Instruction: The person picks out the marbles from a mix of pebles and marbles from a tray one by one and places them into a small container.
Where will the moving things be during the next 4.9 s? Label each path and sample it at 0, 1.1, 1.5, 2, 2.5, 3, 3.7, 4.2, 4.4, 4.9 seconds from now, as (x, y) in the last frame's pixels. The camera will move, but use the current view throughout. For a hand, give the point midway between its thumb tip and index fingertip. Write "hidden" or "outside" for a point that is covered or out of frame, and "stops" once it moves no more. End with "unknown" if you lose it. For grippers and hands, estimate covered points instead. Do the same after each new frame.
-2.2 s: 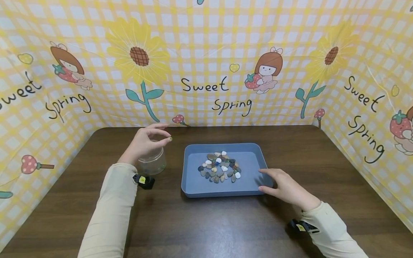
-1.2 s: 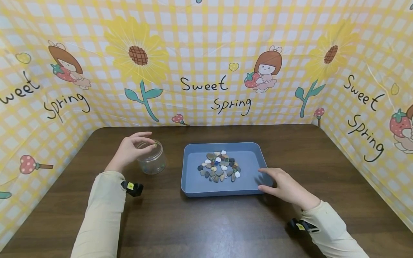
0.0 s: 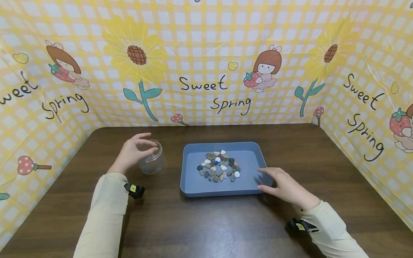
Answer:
left hand: (151, 148) (190, 144) (206, 144) (220, 152) (224, 157) (227, 160) (228, 166) (229, 169) stops

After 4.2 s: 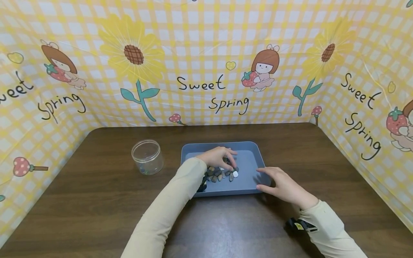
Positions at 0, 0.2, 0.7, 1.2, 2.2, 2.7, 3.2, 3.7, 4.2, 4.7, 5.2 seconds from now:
clear glass marble: hidden hidden (233, 170) (233, 170) (233, 170) (235, 164) (233, 159) (231, 156) (225, 154) (218, 151) (208, 149)
left hand: (227, 168) (227, 170) (226, 170) (225, 171) (225, 170) (227, 163) (225, 159) (222, 156) (217, 154) (210, 151) (201, 150)

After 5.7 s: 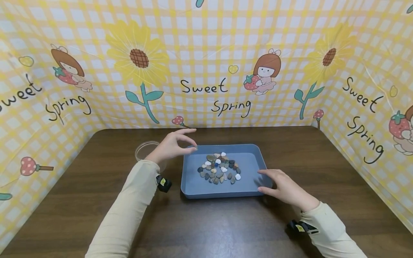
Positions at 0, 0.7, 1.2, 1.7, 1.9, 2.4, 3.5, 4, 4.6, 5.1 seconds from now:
clear glass marble: (196, 148) (182, 143) (168, 141) (156, 143) (154, 145) hidden hidden hidden hidden hidden
left hand: (189, 148) (175, 144) (162, 142) (150, 143) (148, 145) (150, 150) (163, 138) (189, 143) (206, 145) (210, 150)

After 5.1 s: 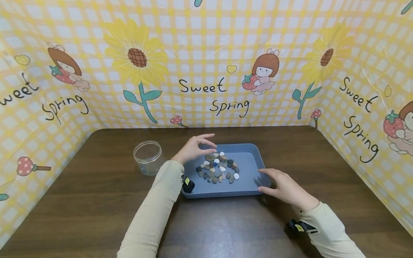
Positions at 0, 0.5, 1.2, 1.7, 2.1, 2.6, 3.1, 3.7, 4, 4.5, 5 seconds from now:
dark glass marble: hidden (213, 164) (213, 164) (212, 164) (212, 164) (212, 164) (213, 159) (214, 156) (214, 155) (214, 152) (211, 150)
left hand: (209, 149) (207, 158) (206, 164) (205, 165) (205, 165) (205, 164) (206, 160) (207, 157) (207, 155) (207, 153) (204, 151)

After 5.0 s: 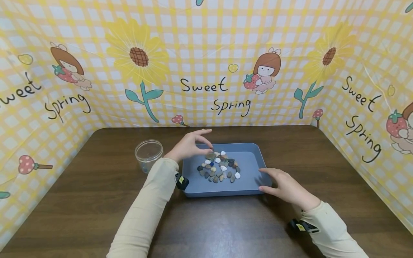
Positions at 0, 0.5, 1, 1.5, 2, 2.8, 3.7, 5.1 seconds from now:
dark glass marble: (212, 150) (207, 149) (200, 146) (191, 145) (181, 143) (162, 147) hidden hidden
left hand: (205, 150) (200, 149) (192, 147) (184, 145) (174, 144) (156, 147) (153, 149) (207, 146)

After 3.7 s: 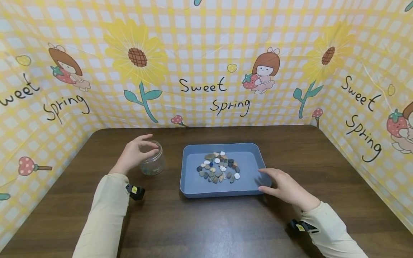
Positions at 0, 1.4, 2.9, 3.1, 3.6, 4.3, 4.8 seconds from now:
left hand: (152, 150) (206, 146) (207, 161) stops

